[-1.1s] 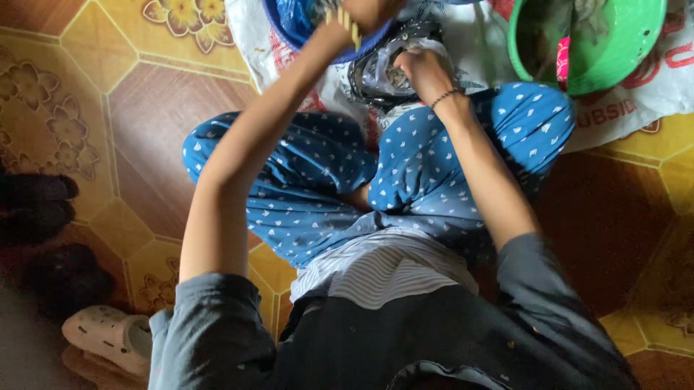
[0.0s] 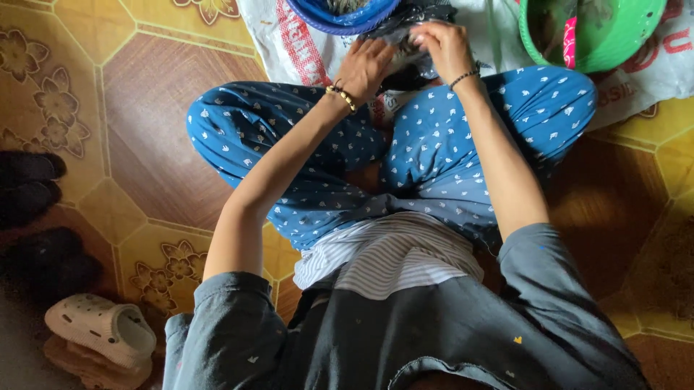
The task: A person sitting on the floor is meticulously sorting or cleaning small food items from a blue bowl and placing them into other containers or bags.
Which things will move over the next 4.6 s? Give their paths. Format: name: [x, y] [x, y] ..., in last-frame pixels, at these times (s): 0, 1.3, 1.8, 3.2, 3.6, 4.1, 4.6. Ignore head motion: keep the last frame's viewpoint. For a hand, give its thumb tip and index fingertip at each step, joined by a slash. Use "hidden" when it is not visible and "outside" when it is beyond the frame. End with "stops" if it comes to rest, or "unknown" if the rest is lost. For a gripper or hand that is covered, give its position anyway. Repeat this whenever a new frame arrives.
small shrimp: [413, 41] [403, 37] [398, 28] [411, 47] [402, 38] [391, 25] [392, 29]
left hand: [392, 60]/[394, 44] [402, 40]/[403, 41] [402, 31]/[406, 30] [407, 52]/[406, 50] [402, 42]/[400, 37] [388, 23]/[392, 20] [394, 34]/[397, 30]
right hand: [422, 37]/[413, 30] [410, 46]/[411, 36] [440, 34]/[434, 37] [422, 42]/[419, 43] [408, 52]/[413, 49] [430, 50]/[420, 49] [405, 50]/[400, 69]

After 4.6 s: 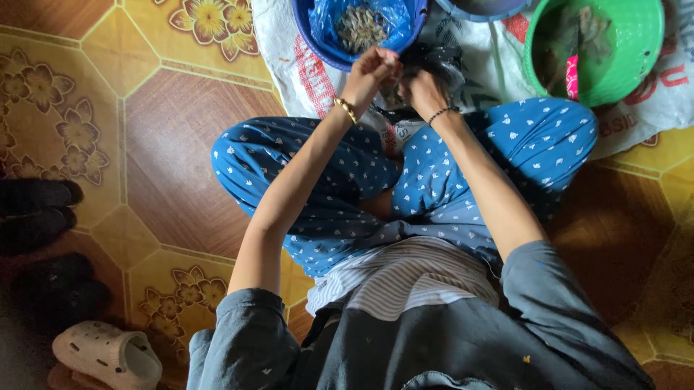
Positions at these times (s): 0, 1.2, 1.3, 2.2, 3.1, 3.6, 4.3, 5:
small shrimp: [391, 58] [402, 66] [400, 64] [394, 63] [406, 73] [399, 68] [391, 55] [390, 61]
left hand: [393, 63]/[397, 59] [401, 70]/[401, 68] [401, 69]/[401, 68] [398, 66]/[396, 65] [402, 86]/[401, 77] [397, 69]/[394, 65] [387, 55]/[390, 55] [392, 61]/[390, 60]
right hand: [405, 77]/[400, 94] [409, 73]/[411, 74] [408, 73]/[410, 74] [410, 84]/[404, 75] [409, 75]/[412, 72] [408, 72]/[407, 73] [419, 61]/[418, 63] [409, 89]/[406, 82]

